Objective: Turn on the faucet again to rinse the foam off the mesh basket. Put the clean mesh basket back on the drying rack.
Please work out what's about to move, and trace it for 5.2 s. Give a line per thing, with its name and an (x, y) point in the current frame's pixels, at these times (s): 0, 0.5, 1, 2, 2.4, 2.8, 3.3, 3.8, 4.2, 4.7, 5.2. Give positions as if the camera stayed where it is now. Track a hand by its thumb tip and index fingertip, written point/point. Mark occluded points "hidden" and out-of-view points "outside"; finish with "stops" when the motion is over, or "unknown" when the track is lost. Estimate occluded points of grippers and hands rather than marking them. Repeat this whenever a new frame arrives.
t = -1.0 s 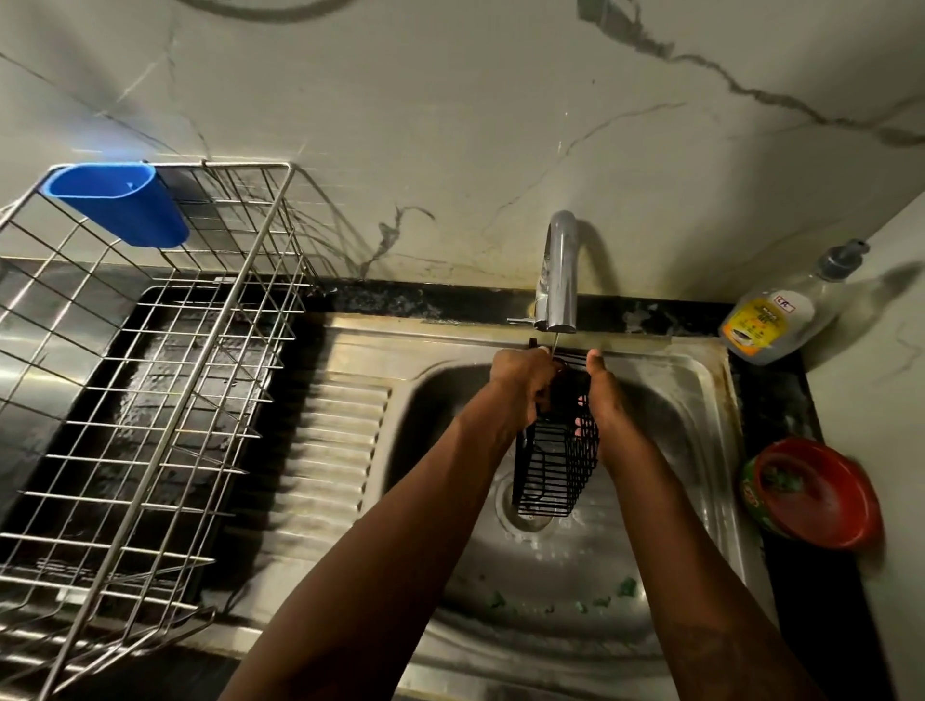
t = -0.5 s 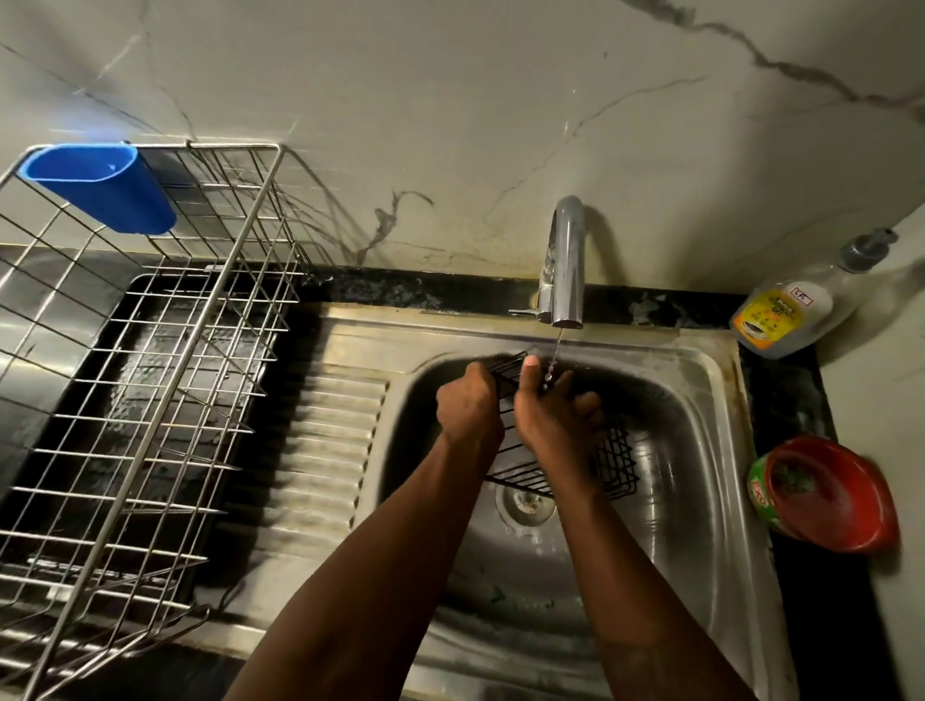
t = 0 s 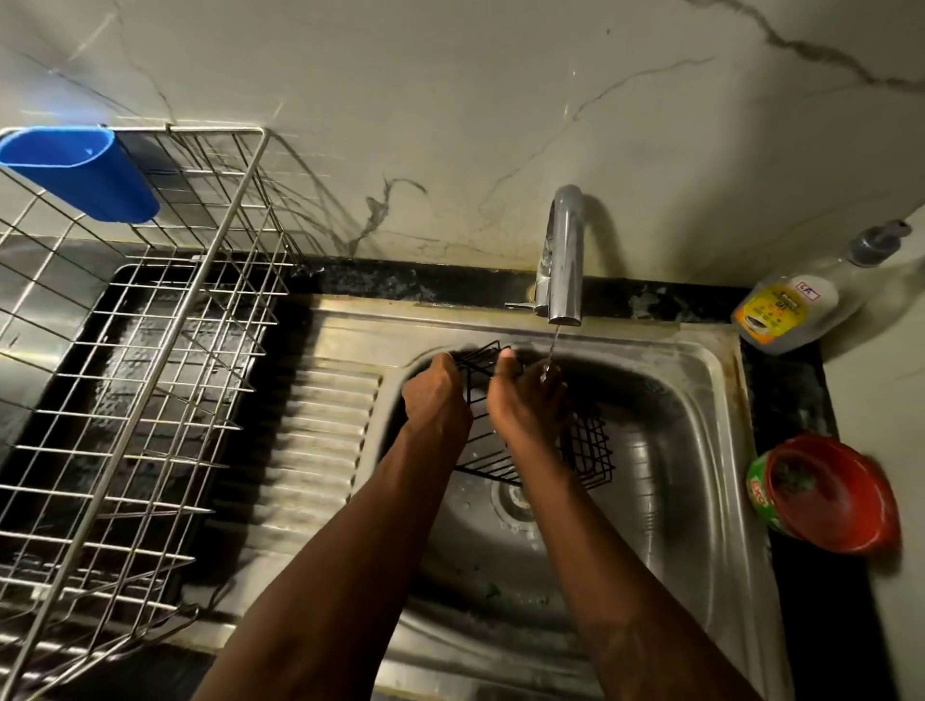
black wire mesh basket: (529, 426) (510, 416) (490, 420) (496, 424) (495, 424) (508, 428) (544, 463) (524, 509) (554, 470) (529, 509) (544, 487)
left hand: (450, 355)/(456, 364) (444, 346)/(446, 351) (424, 354)/(441, 357) (405, 341)/(415, 375) (374, 352)/(385, 394) (349, 337)/(405, 353) (483, 405)/(474, 423) (479, 447)/(454, 460) (457, 426)/(440, 379) (466, 445)/(453, 468) (477, 442)/(453, 451)

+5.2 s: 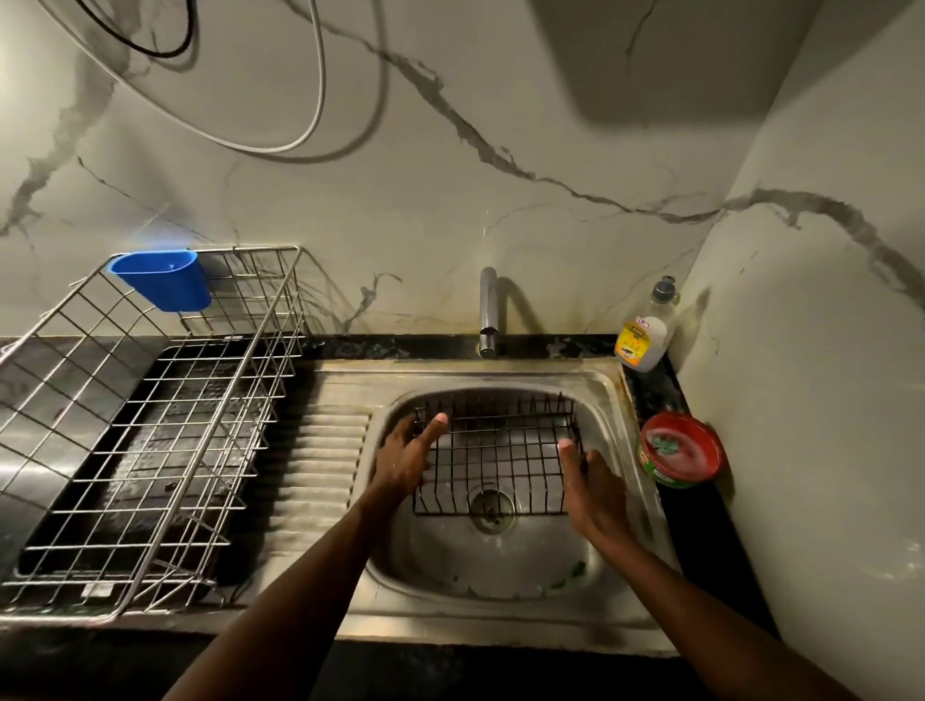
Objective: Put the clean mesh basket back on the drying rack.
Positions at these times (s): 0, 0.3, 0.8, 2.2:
black wire mesh basket: (494, 457) (472, 473) (417, 429) (110, 400)
left hand: (445, 425)/(429, 446) (425, 429)/(416, 461) (345, 419)/(334, 406) (3, 438)/(16, 451)
right hand: (564, 442)/(570, 474) (540, 431)/(545, 479) (500, 405)/(495, 427) (127, 302)/(150, 323)

